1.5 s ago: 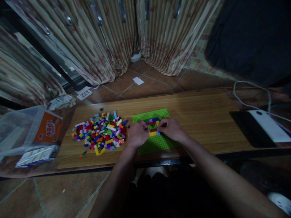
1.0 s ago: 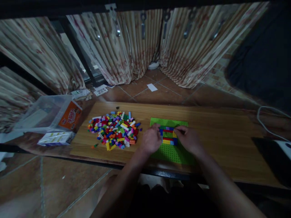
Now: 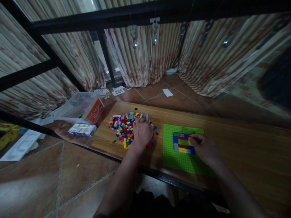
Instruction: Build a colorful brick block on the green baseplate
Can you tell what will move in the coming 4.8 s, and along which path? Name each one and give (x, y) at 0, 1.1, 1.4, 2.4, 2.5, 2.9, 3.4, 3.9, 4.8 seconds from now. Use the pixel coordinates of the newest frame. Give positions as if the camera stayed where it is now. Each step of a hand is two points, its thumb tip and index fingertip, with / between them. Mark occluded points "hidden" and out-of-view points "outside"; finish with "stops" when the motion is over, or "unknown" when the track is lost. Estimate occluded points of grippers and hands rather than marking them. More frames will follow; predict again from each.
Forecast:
small white brick: hidden (172, 127) (181, 134) (186, 136) (188, 135) (190, 136) (181, 139) (180, 138) (179, 140)
square orange brick: hidden (173, 132) (177, 139) hidden hidden hidden hidden hidden hidden
small lilac-pink brick: hidden hidden hidden (181, 137) (181, 137) (172, 139) hidden hidden hidden
left hand: (151, 126)/(150, 125) (175, 129)/(172, 127) (183, 135)/(181, 133) (184, 134)/(183, 136) (183, 133)/(183, 135) (178, 132)/(176, 134) (177, 137)/(177, 138) stops
right hand: (190, 137)/(189, 138) (190, 135)/(187, 131) (183, 141)/(180, 132) (189, 134)/(186, 135) (192, 133)/(188, 134) (190, 135)/(187, 133) (182, 140)/(180, 138) (181, 140)/(179, 140) (184, 139)/(180, 138)

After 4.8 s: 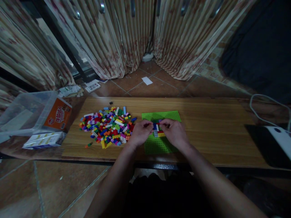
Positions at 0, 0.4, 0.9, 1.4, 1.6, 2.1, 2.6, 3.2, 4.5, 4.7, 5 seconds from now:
square orange brick: hidden hidden hidden hidden hidden (143, 117) (139, 125) (134, 135) stops
narrow white brick: hidden hidden hidden hidden hidden hidden hidden hidden (131, 139) (129, 139) (133, 132)
left hand: (153, 126)/(155, 126) (153, 126)/(155, 126) (151, 123)/(153, 122) (154, 122)/(153, 124) (154, 124)/(154, 126) (133, 118)/(136, 115) (138, 122)/(138, 118) (120, 130)/(122, 129) (119, 127)/(122, 127) (120, 125)/(123, 123) (124, 121)/(127, 119)
right hand: (161, 125)/(158, 125) (159, 126)/(156, 127) (159, 126)/(156, 129) (153, 128)/(151, 128) (153, 129)/(152, 129) (139, 136)/(138, 139) (138, 135)/(135, 134) (142, 132)/(139, 133) (132, 140)/(131, 138) (132, 140)/(130, 139) (136, 133)/(135, 134)

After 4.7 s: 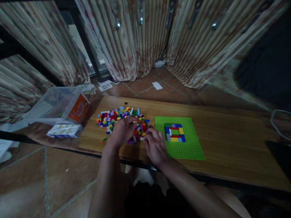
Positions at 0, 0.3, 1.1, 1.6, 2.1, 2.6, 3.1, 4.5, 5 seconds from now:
narrow white brick: (142, 139) (149, 132) (177, 130) (179, 131) (180, 130) (180, 130) (180, 130) hidden (179, 132)
left hand: (136, 124)/(139, 122) (141, 121)/(143, 119) (176, 135)/(180, 138) (178, 137)/(182, 142) (179, 138)/(183, 140) (179, 139)/(185, 137) (181, 140)/(186, 135) (180, 140)/(184, 143) (163, 124)/(164, 121)
right hand: (145, 140)/(143, 139) (152, 134)/(150, 135) (179, 132)/(179, 134) (179, 133)/(178, 132) (180, 133)/(180, 133) (182, 131)/(180, 132) (182, 131)/(180, 132) (180, 130)/(180, 132) (183, 125)/(184, 129)

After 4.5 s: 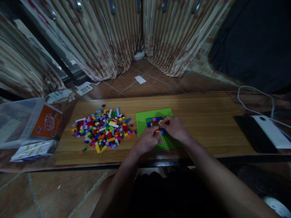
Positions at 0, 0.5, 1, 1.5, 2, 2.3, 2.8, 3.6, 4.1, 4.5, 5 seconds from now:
narrow orange brick: hidden hidden hidden hidden hidden hidden (131, 136) (159, 118) (154, 124) (154, 125) hidden
left hand: (159, 134)/(164, 136) (140, 123)/(142, 119) (112, 116)/(113, 113) (97, 118)/(99, 115) (109, 128)/(110, 125) (116, 140)/(118, 134) (117, 135)/(118, 135) (141, 129)/(144, 129) (147, 130)/(149, 128) (148, 131)/(150, 128) (148, 134)/(153, 127)
right hand: (160, 124)/(161, 126) (162, 118)/(163, 122) (153, 118)/(155, 122) (136, 138)/(133, 135) (134, 138)/(133, 137) (133, 138)/(132, 136) (133, 137)/(130, 132) (159, 121)/(157, 120) (156, 126)/(153, 125) (156, 126)/(152, 122) (157, 124)/(153, 121)

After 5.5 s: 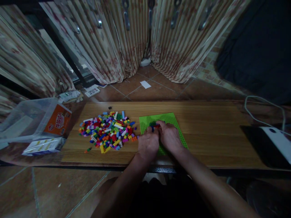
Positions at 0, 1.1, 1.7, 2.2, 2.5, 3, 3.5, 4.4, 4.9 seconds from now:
left hand: (154, 136)/(157, 132) (153, 133)/(156, 129) (104, 117)/(109, 122) (71, 122)/(77, 123) (52, 130)/(58, 130) (44, 133)/(50, 133) (45, 133)/(50, 133) (34, 139)/(39, 139) (37, 138)/(40, 139)
right hand: (160, 128)/(156, 124) (158, 126)/(159, 124) (144, 139)/(142, 134) (139, 143)/(137, 139) (140, 142)/(139, 137) (115, 135)/(113, 131) (120, 132)/(116, 132) (106, 129)/(104, 131) (97, 135)/(93, 135)

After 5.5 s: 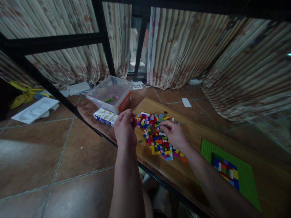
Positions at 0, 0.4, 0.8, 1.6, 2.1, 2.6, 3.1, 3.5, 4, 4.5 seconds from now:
lime green brick: hidden (170, 125) (191, 134) (202, 153) (197, 148) (193, 145) (203, 148) (202, 151) (207, 149) (181, 130)
small lime green brick: hidden (172, 126) (194, 136) (205, 155) (200, 150) (196, 148) (204, 150) (204, 153) (219, 154) (196, 151)
left hand: (134, 111)/(133, 112) (177, 130)/(176, 123) (191, 140)/(198, 133) (202, 158)/(205, 151) (206, 154)/(204, 147) (203, 154)/(200, 142) (207, 155)/(203, 145) (208, 152)/(201, 147) (210, 149)/(207, 145) (184, 129)/(182, 126)
right hand: (160, 126)/(158, 126) (177, 124)/(174, 124) (204, 131)/(194, 135) (216, 152)/(203, 150) (204, 149)/(197, 150) (195, 150)/(189, 146) (207, 150)/(200, 150) (206, 152)/(200, 151) (227, 157)/(216, 152) (195, 154)/(192, 150)

